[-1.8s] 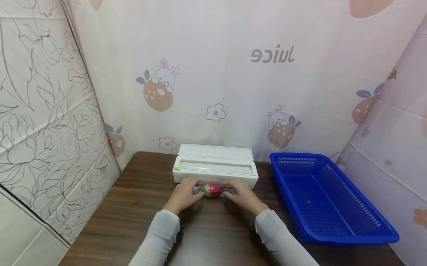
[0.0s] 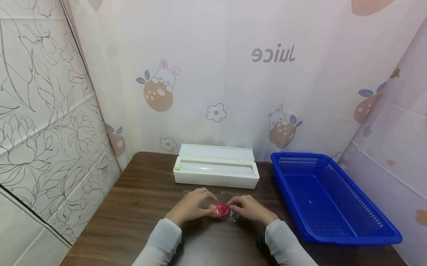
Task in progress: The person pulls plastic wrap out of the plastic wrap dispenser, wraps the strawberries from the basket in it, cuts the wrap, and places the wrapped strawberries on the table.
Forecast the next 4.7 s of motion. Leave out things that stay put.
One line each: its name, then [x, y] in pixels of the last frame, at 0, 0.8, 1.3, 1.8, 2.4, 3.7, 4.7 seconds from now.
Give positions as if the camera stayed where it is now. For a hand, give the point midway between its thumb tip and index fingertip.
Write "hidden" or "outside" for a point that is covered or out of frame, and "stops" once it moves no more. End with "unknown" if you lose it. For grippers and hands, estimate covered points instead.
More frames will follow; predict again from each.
red strawberry in clear plastic wrap: [220, 211] [218, 207] [218, 206] [218, 207] [219, 206] [218, 200] [218, 198]
left hand: [222, 207] [224, 208] [224, 206] [221, 205] [221, 203] [223, 201] [223, 197]
right hand: [234, 208] [238, 207] [228, 207] [227, 208] [226, 206] [226, 202] [228, 200]

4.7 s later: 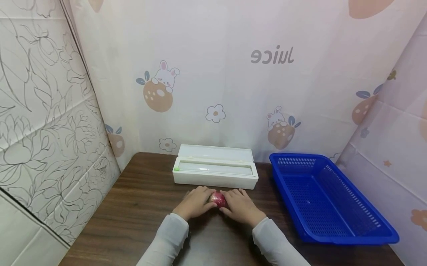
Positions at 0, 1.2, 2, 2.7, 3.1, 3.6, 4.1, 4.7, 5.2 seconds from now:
red strawberry in clear plastic wrap: [217, 199] [222, 180] [224, 180] [223, 180] [224, 180] [223, 181] stops
left hand: [222, 198] [225, 180] [227, 180] [226, 180] [227, 181] [225, 181] [227, 184] stops
right hand: [226, 201] [233, 189] [223, 189] [221, 193] [228, 188] [226, 189] [230, 180] [234, 179] [235, 177]

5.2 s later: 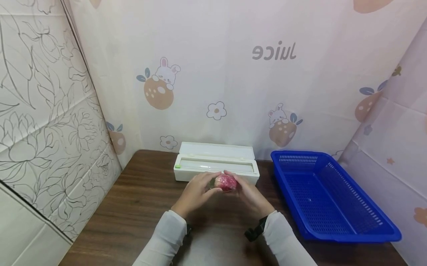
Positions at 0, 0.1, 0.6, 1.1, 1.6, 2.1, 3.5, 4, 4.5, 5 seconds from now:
left hand: [227, 182] [226, 182] [226, 181] [216, 178] [217, 180] [221, 185] [228, 183] [224, 180] stops

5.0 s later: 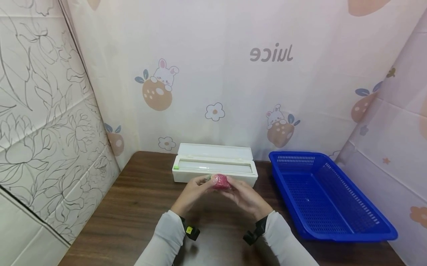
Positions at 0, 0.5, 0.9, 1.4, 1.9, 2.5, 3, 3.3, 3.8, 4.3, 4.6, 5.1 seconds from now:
red strawberry in clear plastic wrap: [220, 182] [220, 180] [217, 182] [221, 181] [222, 183] [221, 184] [222, 187] [223, 185] [220, 185] [221, 186] [221, 188] [218, 191]
left hand: [223, 181] [225, 181] [224, 182] [222, 181] [218, 186] [221, 187] [221, 189] [223, 187] [224, 183] [223, 184] [222, 189] [221, 193]
right hand: [230, 180] [233, 180] [230, 180] [233, 176] [234, 179] [232, 180] [233, 188] [232, 186] [230, 186] [231, 188] [230, 189] [231, 194]

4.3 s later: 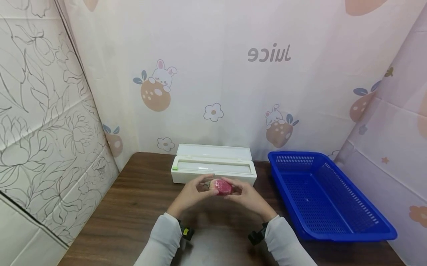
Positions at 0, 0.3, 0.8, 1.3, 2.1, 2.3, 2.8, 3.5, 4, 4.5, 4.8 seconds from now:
red strawberry in clear plastic wrap: [220, 187] [219, 189] [217, 192] [216, 202] [215, 213] [215, 213] [215, 212] [216, 211] [216, 210] stops
left hand: [222, 184] [221, 189] [219, 194] [219, 203] [218, 213] [218, 214] [219, 212] stops
right hand: [229, 188] [229, 190] [230, 194] [227, 204] [224, 216] [224, 216] [224, 215] [224, 214] stops

